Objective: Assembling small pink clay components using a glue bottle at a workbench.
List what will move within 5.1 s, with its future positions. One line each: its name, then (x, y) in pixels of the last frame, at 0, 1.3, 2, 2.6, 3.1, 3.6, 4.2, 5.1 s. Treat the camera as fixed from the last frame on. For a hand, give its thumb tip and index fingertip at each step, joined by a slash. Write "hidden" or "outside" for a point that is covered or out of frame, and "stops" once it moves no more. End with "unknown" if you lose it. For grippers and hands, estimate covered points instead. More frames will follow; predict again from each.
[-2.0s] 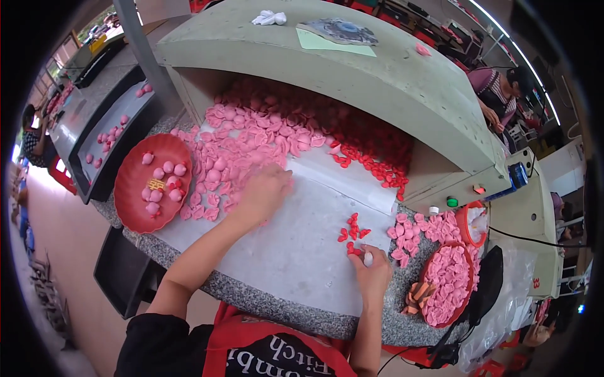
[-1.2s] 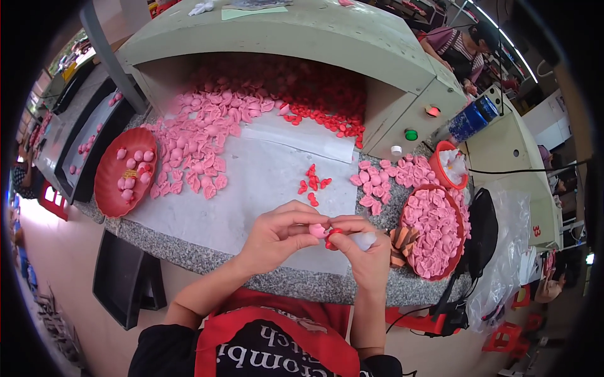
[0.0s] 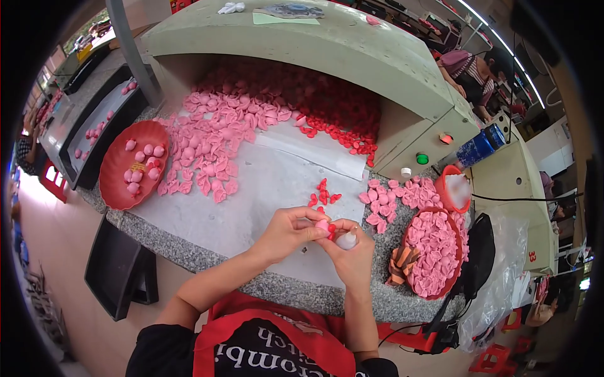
small translucent glue bottle: (346, 240) (368, 216) (335, 247) (353, 217) (346, 220) (339, 240) (348, 245) (294, 247)
small red feet piece: (331, 231) (357, 211) (321, 240) (342, 213) (335, 215) (327, 233) (334, 237) (274, 233)
pink half-shell body piece: (323, 227) (348, 210) (314, 240) (338, 211) (328, 214) (320, 231) (328, 233) (268, 228)
left hand: (321, 231)/(325, 219) (216, 249)/(202, 242) (203, 259)/(193, 250) (211, 243)/(195, 238) (203, 253)/(187, 249) (272, 284)/(268, 282) (257, 260)/(259, 256) (266, 230)/(268, 220)
right hand: (321, 236)/(331, 226) (346, 216)/(352, 206) (316, 247)/(323, 236) (335, 217)/(340, 211) (329, 221)/(335, 214) (319, 238)/(328, 229) (331, 235)/(338, 231) (276, 245)/(285, 230)

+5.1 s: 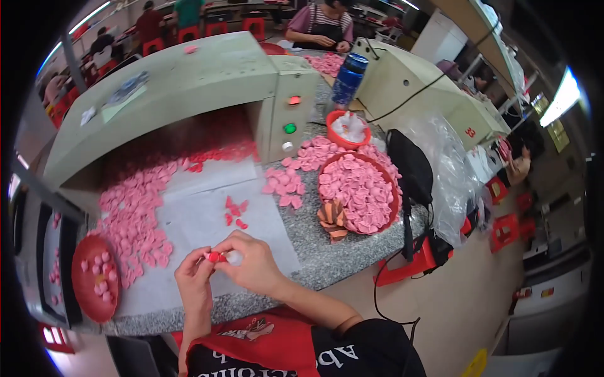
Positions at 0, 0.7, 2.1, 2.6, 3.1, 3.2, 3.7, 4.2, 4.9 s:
small translucent glue bottle: (233, 257) (278, 229) (228, 284) (234, 287) (233, 286) (233, 286) (232, 286) (233, 289) (233, 310)
small red feet piece: (214, 256) (226, 243) (195, 266) (197, 267) (197, 266) (197, 266) (197, 266) (197, 268) (195, 289)
pink half-shell body piece: (208, 255) (221, 234) (195, 255) (196, 256) (197, 256) (197, 256) (197, 255) (196, 257) (193, 278)
left hand: (209, 258)/(206, 249) (203, 240)/(220, 221) (176, 260)/(193, 243) (178, 259)/(195, 244) unknown
right hand: (220, 264)/(218, 249) (267, 237)/(271, 212) (223, 288)/(216, 267) (229, 291)/(223, 272) (229, 290)/(222, 270) (229, 289)/(221, 271) (227, 288)/(219, 270) (228, 291)/(220, 272) (226, 310)/(218, 294)

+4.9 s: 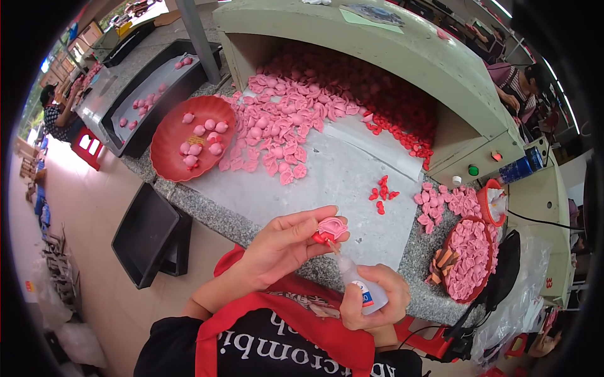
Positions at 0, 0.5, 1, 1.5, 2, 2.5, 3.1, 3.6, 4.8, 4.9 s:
small translucent glue bottle: (362, 289) (372, 289) (399, 286) (413, 287) (389, 272) (390, 271) (397, 272) (391, 274) (403, 272) (402, 273)
small red feet piece: (324, 238) (334, 238) (363, 242) (385, 241) (360, 227) (360, 226) (361, 227) (362, 227) (359, 221) (359, 222)
pink half-shell body piece: (332, 227) (342, 228) (371, 234) (393, 235) (369, 220) (369, 218) (368, 218) (370, 220) (364, 211) (364, 212)
left hand: (312, 220)/(334, 210) (324, 221)/(344, 211) (358, 225)/(371, 217) (384, 224)/(394, 220) (355, 207)/(372, 206) (355, 207)/(372, 205) (356, 209)/(371, 202) (357, 212)/(372, 204) (349, 202)/(366, 195) (350, 202)/(367, 196)
right hand: (348, 282)/(366, 268) (358, 282)/(375, 267) (387, 281)/(403, 266) (401, 279)/(419, 267) (374, 263)/(391, 249) (375, 262)/(393, 248) (387, 266)/(401, 252) (380, 265)/(399, 251) (391, 263)/(409, 251) (391, 264)/(409, 251)

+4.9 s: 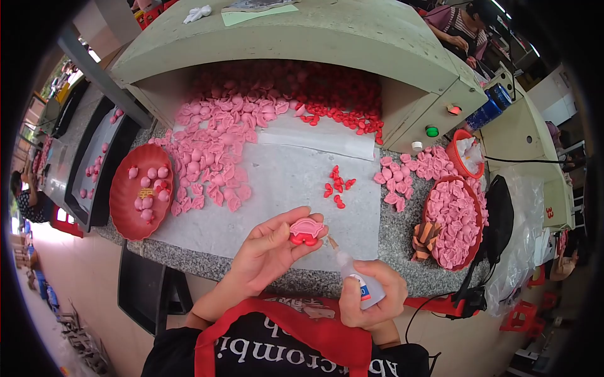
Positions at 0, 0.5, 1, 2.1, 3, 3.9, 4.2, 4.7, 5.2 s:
small translucent glue bottle: (361, 286) (358, 284) (351, 282) (354, 288) (363, 289) (375, 225) (350, 235) (359, 263) (346, 275)
small red feet piece: (303, 239) (301, 239) (300, 238) (301, 235) (304, 234) (311, 235) (306, 233) (312, 237) (312, 248)
pink half-shell body piece: (306, 227) (304, 226) (302, 226) (304, 223) (306, 222) (314, 225) (310, 223) (316, 225) (317, 231)
pink half-shell body piece: hidden hidden hidden hidden hidden (346, 227) (340, 224) (332, 235) (323, 239)
left hand: (286, 224)/(306, 207) (284, 225)/(303, 207) (283, 224)/(301, 205) (283, 222)/(303, 206) (287, 221)/(305, 204) (294, 219)/(311, 214) (291, 217)/(309, 215) (295, 224)/(313, 213) (305, 237)/(318, 220)
right hand: (347, 277)/(360, 262) (344, 275)/(356, 261) (337, 274)/(350, 260) (338, 282)/(351, 267) (348, 283)/(361, 265) (360, 227)/(364, 219) (346, 232)/(348, 219) (332, 242)/(340, 223) (323, 248)/(332, 236)

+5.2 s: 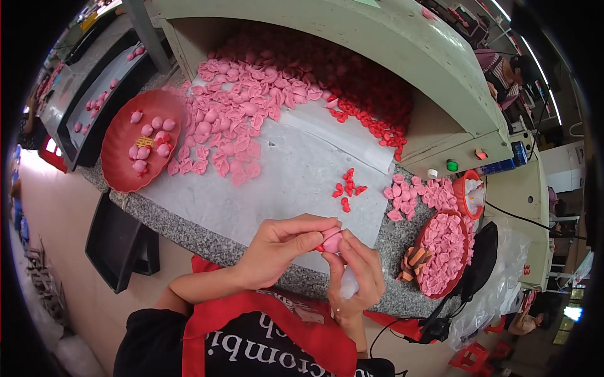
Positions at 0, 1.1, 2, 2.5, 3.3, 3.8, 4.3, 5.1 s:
small translucent glue bottle: (348, 283) (347, 303) (356, 276) (361, 278) (361, 271) (375, 259) (368, 264) (355, 267)
small red feet piece: (320, 248) (320, 258) hidden hidden hidden hidden (343, 233) (343, 238)
pink half-shell body piece: (329, 232) (335, 248) (317, 251) (329, 249) (331, 243) (340, 239) (335, 220) (332, 228)
pink half-shell body piece: (333, 242) (336, 256) (316, 258) (328, 256) (330, 249) (339, 245) (332, 228) (331, 236)
left hand: (316, 236)/(332, 221) (326, 267)/(341, 245) (302, 260)/(317, 243) (316, 261)/(332, 241) (317, 252)/(334, 235) (328, 259)/(346, 227) (329, 225)/(344, 214) (333, 245)/(340, 222)
right hand: (329, 251)/(345, 241) (331, 262)/(342, 262) (312, 271)/(336, 257) (316, 269)/(343, 255) (319, 261)/(342, 245) (338, 256)/(354, 241) (333, 253)/(358, 241) (335, 245)/(351, 236)

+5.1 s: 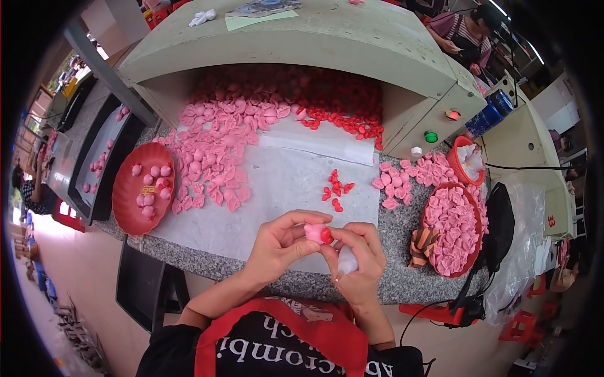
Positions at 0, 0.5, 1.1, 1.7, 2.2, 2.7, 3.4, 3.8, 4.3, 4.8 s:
small translucent glue bottle: (346, 261) (349, 262) (351, 258) (349, 262) (364, 244) (360, 233) (364, 234) (362, 235) (372, 244) (363, 262)
small red feet piece: (327, 236) (324, 245) (322, 231) (317, 224) (325, 229) (330, 230) (334, 226) (335, 235) (334, 230) (340, 243)
pink half-shell body piece: (314, 228) (312, 242) (320, 244) (318, 237) (323, 243) (324, 241) (329, 236) (328, 243) (330, 242) (334, 230)
pink half-shell body piece: (314, 236) (312, 247) (315, 240) (313, 234) (319, 240) (322, 238) (327, 233) (325, 239) (325, 236) (327, 234)
left hand: (317, 243)/(320, 221) (322, 255)/(321, 235) (301, 231)/(326, 225) (300, 227)/(321, 220) (303, 223)/(330, 226) (312, 225)/(336, 228) (317, 215)/(338, 225) (315, 222)/(336, 233) (318, 228)/(338, 225) (331, 250)/(342, 220)
right hand: (323, 244)/(333, 231) (323, 250)/(331, 237) (317, 253)/(336, 240) (321, 243)/(331, 237) (336, 240)/(339, 216) (332, 241)/(329, 219) (337, 239)/(332, 213) (336, 242)/(330, 223) (343, 245)/(341, 222) (334, 252)/(350, 236)

